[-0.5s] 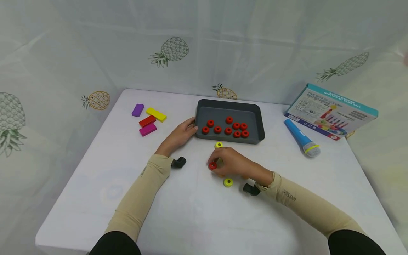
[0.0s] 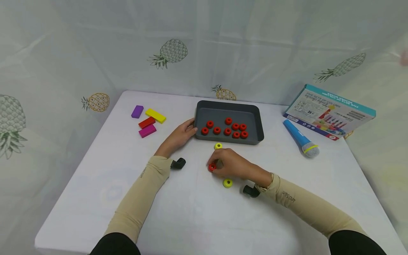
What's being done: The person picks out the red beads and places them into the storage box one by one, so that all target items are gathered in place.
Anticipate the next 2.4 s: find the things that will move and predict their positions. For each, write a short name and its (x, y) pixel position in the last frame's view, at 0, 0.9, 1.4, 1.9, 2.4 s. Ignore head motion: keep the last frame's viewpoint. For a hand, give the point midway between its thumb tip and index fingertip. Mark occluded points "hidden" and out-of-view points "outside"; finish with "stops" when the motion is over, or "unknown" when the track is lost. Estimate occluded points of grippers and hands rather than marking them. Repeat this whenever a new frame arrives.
red bead: (212, 167) (215, 151) (217, 134) (221, 119) (219, 117)
right hand: (210, 172) (215, 152) (217, 135) (222, 120) (218, 117)

